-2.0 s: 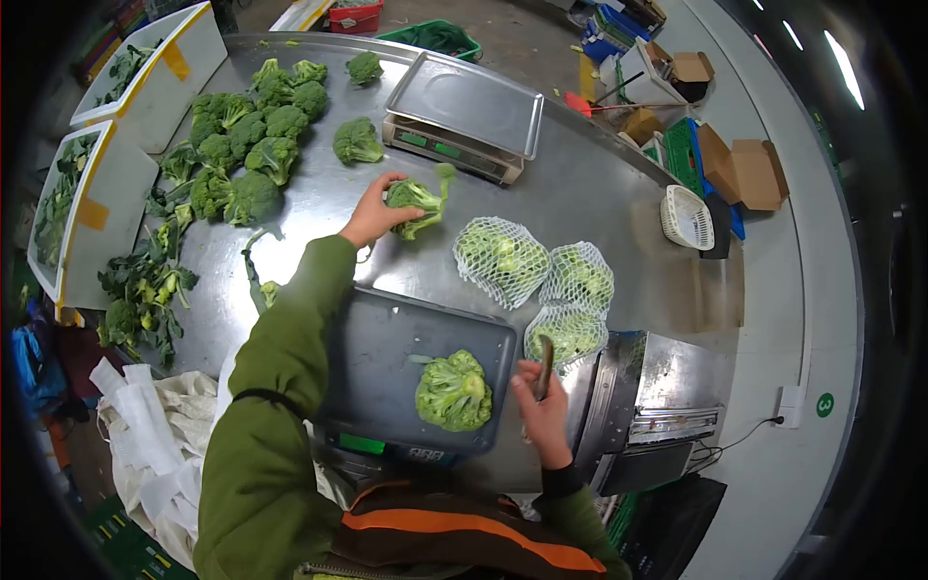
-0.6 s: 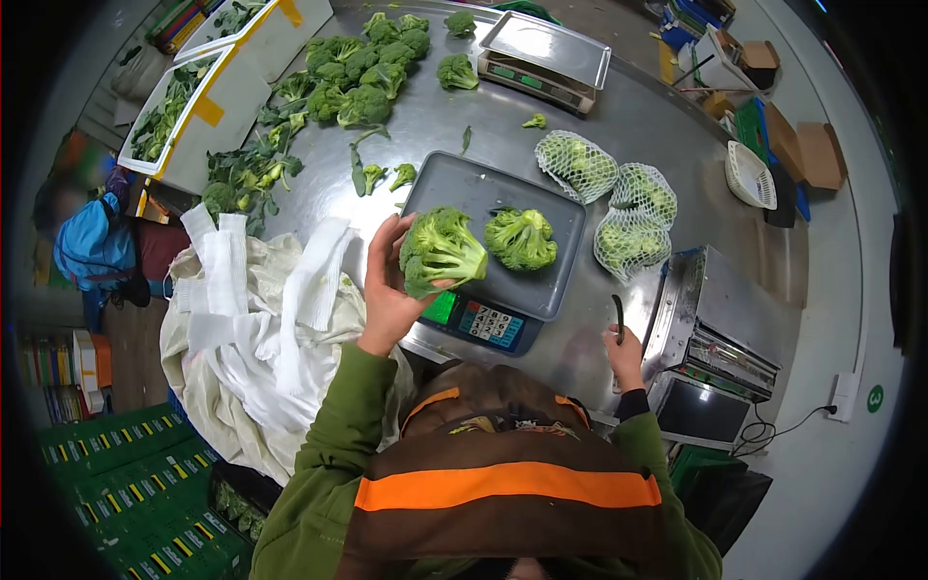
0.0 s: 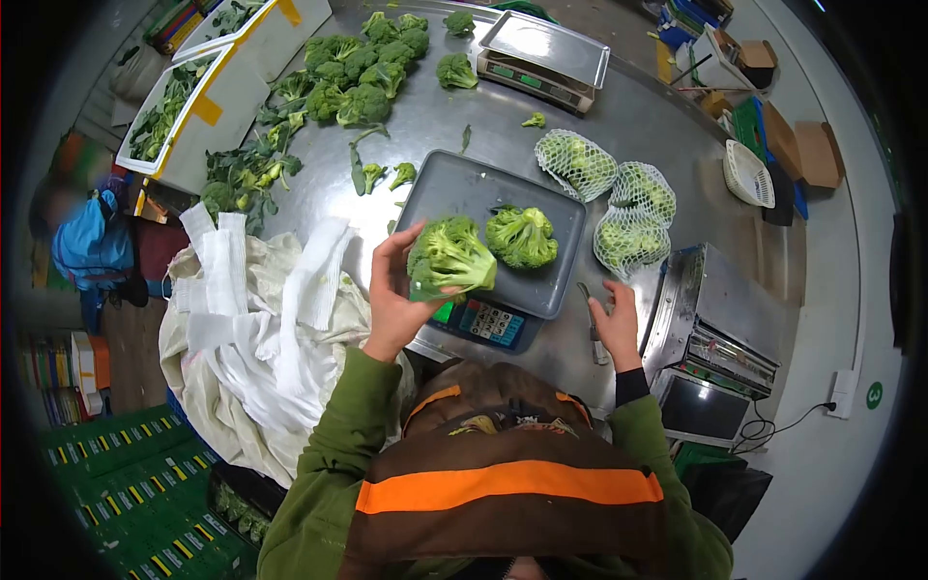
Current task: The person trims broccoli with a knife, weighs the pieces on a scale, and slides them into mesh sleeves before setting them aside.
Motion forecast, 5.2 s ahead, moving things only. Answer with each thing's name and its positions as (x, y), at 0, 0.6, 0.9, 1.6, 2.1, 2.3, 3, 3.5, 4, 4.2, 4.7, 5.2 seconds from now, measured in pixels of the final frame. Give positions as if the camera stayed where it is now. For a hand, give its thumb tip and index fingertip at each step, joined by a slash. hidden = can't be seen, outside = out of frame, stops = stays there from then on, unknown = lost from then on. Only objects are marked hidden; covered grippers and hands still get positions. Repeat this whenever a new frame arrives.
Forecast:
broccoli head: (451, 258) (404, 263) (360, 261) (326, 251) (315, 258) (320, 257) (435, 240) (455, 243) (450, 242) (438, 244) (425, 237) (425, 237)
broccoli head: (522, 236) (522, 236) (522, 236) (522, 236) (522, 236) (522, 236) (514, 236) (500, 250) (514, 251) (526, 255) stops
small knife: (596, 326) (606, 337) (583, 241) (379, 245) (399, 162) (424, 173) (544, 234) (508, 211) (561, 229) (616, 264) (592, 322) (592, 322)
left hand: (457, 290)/(412, 228) (369, 270)/(393, 247) (309, 265)/(353, 235) (284, 261)/(310, 232) (270, 264)/(298, 236) (282, 262)/(308, 237) (422, 229)/(422, 218) (436, 228)/(429, 219) (430, 218)/(423, 209) (419, 222)/(412, 213) (378, 242)/(375, 235) (219, 276)/(202, 271)
right hand: (594, 305)/(608, 289) (601, 330)/(600, 332) (586, 272)/(589, 272) (394, 250)/(389, 241) (404, 171)/(404, 160) (439, 189)/(444, 178) (529, 269)/(543, 222) (525, 276)/(508, 228) (539, 276)/(556, 227) (584, 287)/(592, 272) (599, 305)/(609, 290) outside

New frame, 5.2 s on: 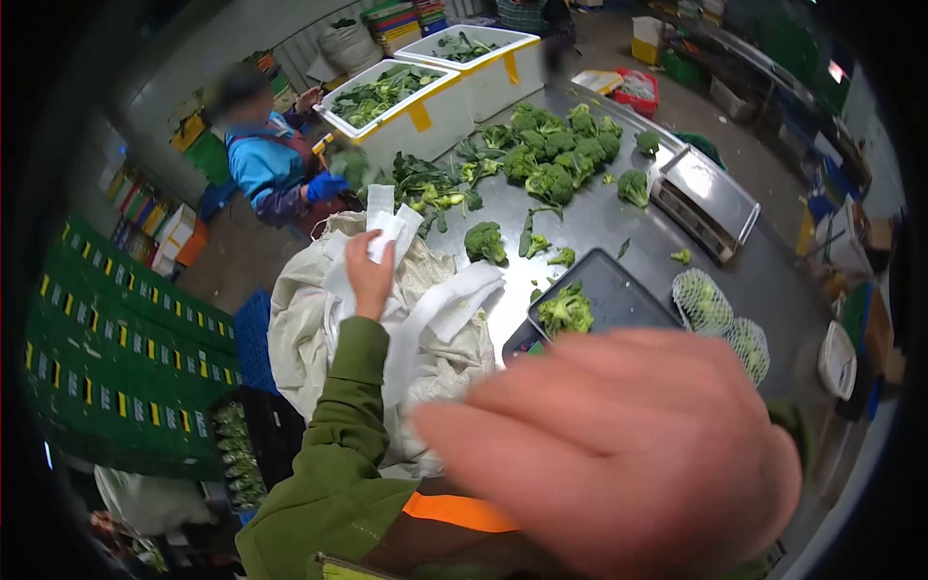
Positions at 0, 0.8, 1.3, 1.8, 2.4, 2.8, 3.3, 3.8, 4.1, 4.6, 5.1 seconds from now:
broccoli head: (566, 310) (566, 310) (566, 310) (566, 310) (566, 310) (566, 310) (566, 310) (566, 310) (566, 310) (569, 318) (577, 347)
broccoli head: (634, 361) (634, 361) (634, 361) (634, 361) (634, 361) (634, 361) (634, 361) (634, 361) (634, 361) (606, 345) (617, 370)
white foam mesh sleeve: (352, 275) (335, 278) (468, 305) (599, 261) (565, 277) (617, 325) (724, 376) (668, 387) (598, 322) (594, 323) (598, 355)
left hand: (390, 247)/(378, 235) (306, 263)/(299, 251) (460, 271)/(452, 270) (633, 337)/(621, 312) (552, 275)/(562, 250) (630, 360)/(632, 335) (712, 366)/(736, 377) (667, 393)/(683, 360) (572, 319)/(576, 294) (558, 290)/(552, 302) (581, 308)/(573, 315)
right hand: (516, 452)/(469, 413) (575, 478)/(561, 449) (525, 357)/(542, 304) (608, 359)/(624, 326) (623, 351)/(610, 340) (615, 365)/(620, 347) (673, 411)/(685, 393) (659, 406)/(678, 388) (617, 353)/(624, 335) (635, 316)/(634, 326) (641, 338)/(630, 341)

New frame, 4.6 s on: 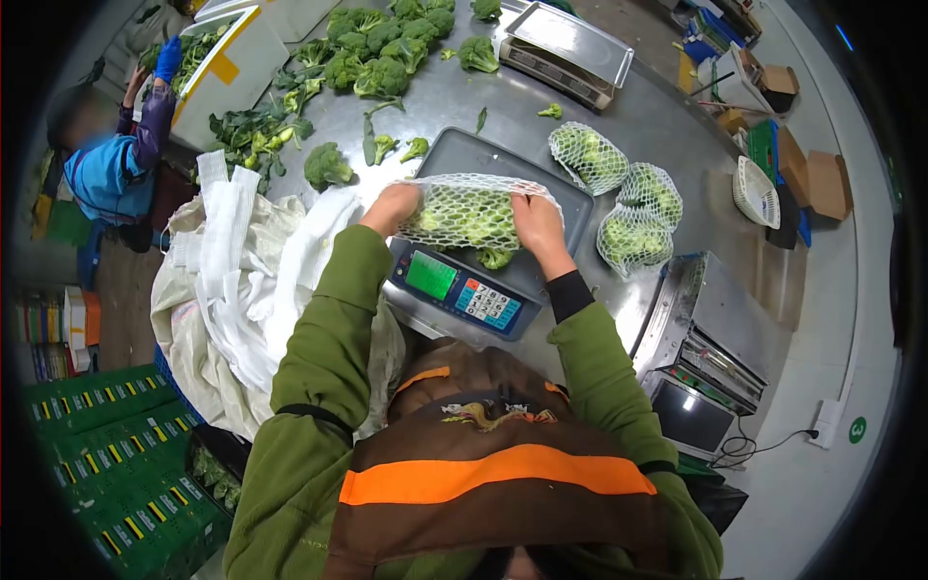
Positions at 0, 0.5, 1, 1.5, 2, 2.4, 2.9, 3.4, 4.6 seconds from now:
broccoli head: (439, 216) (459, 244) (485, 251) (587, 178) (628, 127) (641, 126) stops
broccoli head: (493, 229) (515, 251) (530, 256) (617, 213) (641, 148) (655, 147) stops
white foam mesh sleeve: (471, 210) (488, 244) (505, 253) (594, 207) (634, 138) (647, 135) stops
broccoli head: (381, 78) (381, 78) (381, 78) (381, 78) (381, 78) (381, 78) (382, 86) (450, 149) (446, 220)
left hand: (417, 189)/(416, 204) (449, 201)/(442, 212) (453, 220)/(459, 224) (606, 166)/(586, 152) (624, 108)/(606, 102) (436, 68)/(420, 45) (388, 91)/(366, 73) (411, 161)/(433, 144) (421, 225)/(452, 223)
right hand: (514, 191)/(517, 202) (529, 212)/(518, 219) (535, 265)/(545, 230) (646, 198)/(628, 195) (661, 137)/(671, 136) (678, 168)/(685, 166) (611, 173)/(609, 167) (521, 175)/(515, 161) (595, 314)/(596, 309)

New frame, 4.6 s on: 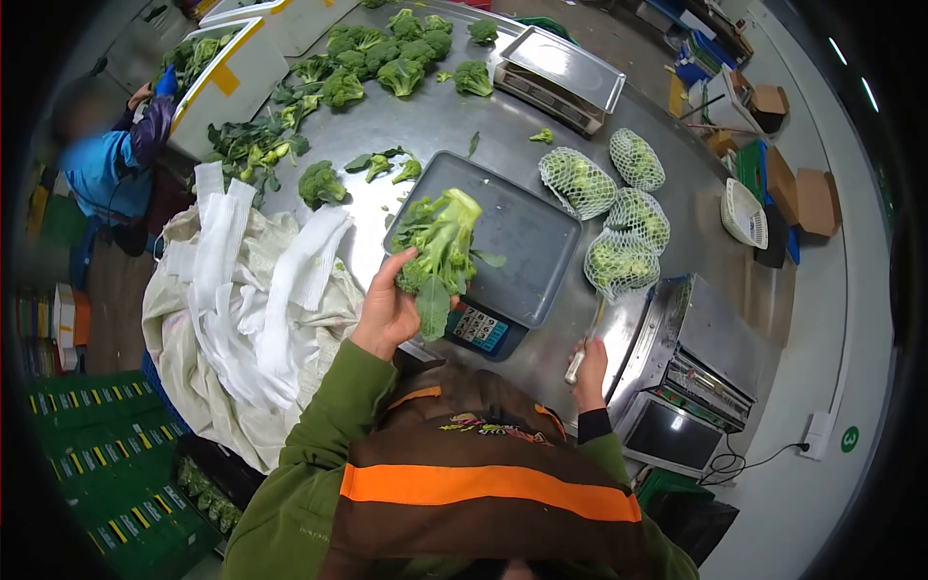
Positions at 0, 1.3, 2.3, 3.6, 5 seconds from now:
small knife: (586, 345) (354, 170) (362, 204) (390, 117) (471, 218)
broccoli head: (436, 244) (348, 212) (320, 233) (347, 221) (403, 236)
left hand: (412, 248)/(442, 246) (314, 239)/(349, 221) (308, 247)/(302, 220) (323, 216)/(334, 212) (418, 266)/(356, 195)
right hand: (582, 336)/(583, 332) (376, 166)/(362, 161) (408, 192)/(393, 185) (411, 147)/(411, 137) (439, 257)/(432, 234)

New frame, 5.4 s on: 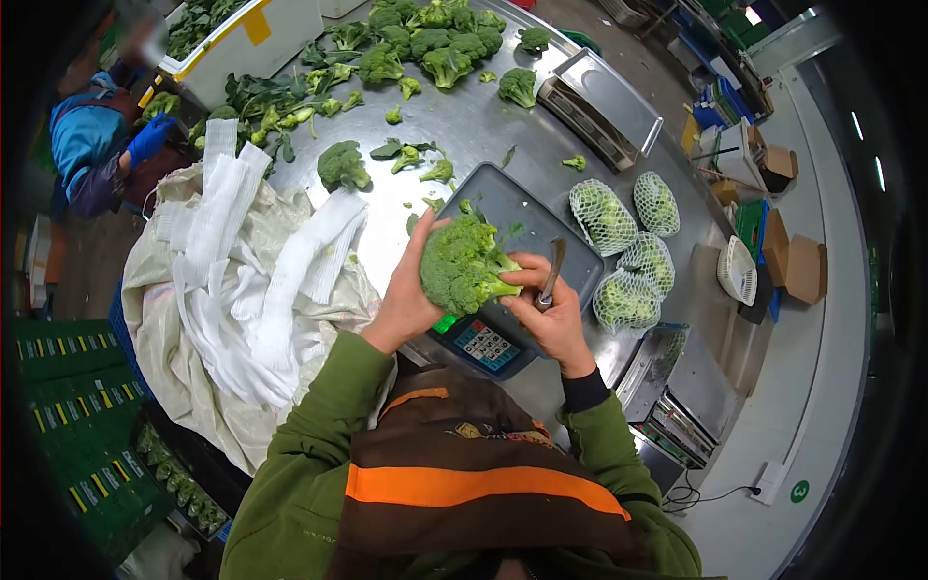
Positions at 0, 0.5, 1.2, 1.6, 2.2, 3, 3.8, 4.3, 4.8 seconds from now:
small knife: (551, 275) (535, 301) (494, 143) (433, 180) (392, 205) (366, 172) (578, 259) (596, 272) (591, 274)
broccoli head: (467, 264) (468, 260) (346, 173) (371, 178) (333, 195) (341, 216) (549, 278) (555, 284) (553, 285)
broccoli head: hidden hidden (377, 106) (377, 106) (377, 106) (377, 106) (411, 106) (403, 102) (403, 156)
left hand: (475, 296)/(429, 210) (469, 304)/(445, 209) (356, 193)/(320, 152) (391, 199)/(330, 172) (324, 198)/(290, 193) (307, 201)/(337, 191) (412, 132)/(394, 98) (386, 98)/(394, 108) (367, 144)/(418, 149)
right hand: (507, 304)/(506, 280) (503, 305)/(504, 270) (500, 144)/(502, 142) (408, 173)/(413, 183) (367, 197)/(373, 219) (395, 206)/(396, 173) (550, 284)/(574, 259) (562, 285)/(580, 272) (559, 289)/(578, 273)

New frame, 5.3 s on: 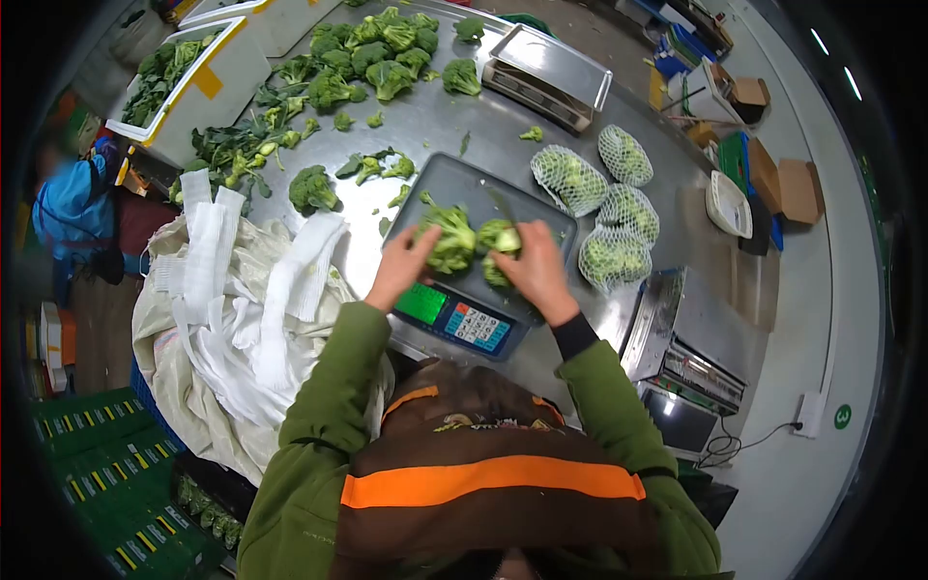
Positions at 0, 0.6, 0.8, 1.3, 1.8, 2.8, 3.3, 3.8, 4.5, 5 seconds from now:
small knife: (506, 210) (495, 243) (516, 230) (595, 273) (570, 364) stops
broccoli head: (499, 248) (497, 259) (500, 258) (532, 235) (532, 235) (505, 255) (501, 258) (536, 272) stops
white foam mesh sleeve: (304, 265) (304, 265) (317, 245) (302, 261) (278, 260) (388, 284) (397, 288) (446, 277) (526, 238) (493, 255)
white foam mesh sleeve: hidden hidden hidden hidden (258, 105) (504, 153) stops
left hand: (433, 230)/(426, 233) (404, 241)/(383, 228) (322, 246)/(299, 231) (271, 286)/(261, 282) (246, 238)/(247, 237) (379, 260)/(379, 253) (387, 261)/(386, 256) (448, 304)/(461, 293) (524, 311)/(518, 260) (463, 259)/(471, 236)
right hand: (496, 258)/(510, 232) (496, 272)/(511, 236) (498, 268)/(520, 240) (566, 289)/(575, 278) (578, 254)/(587, 246) (510, 283)/(519, 258) (494, 285)/(516, 256) (517, 283)/(498, 284) (519, 289)/(512, 287) (464, 414)/(457, 398)

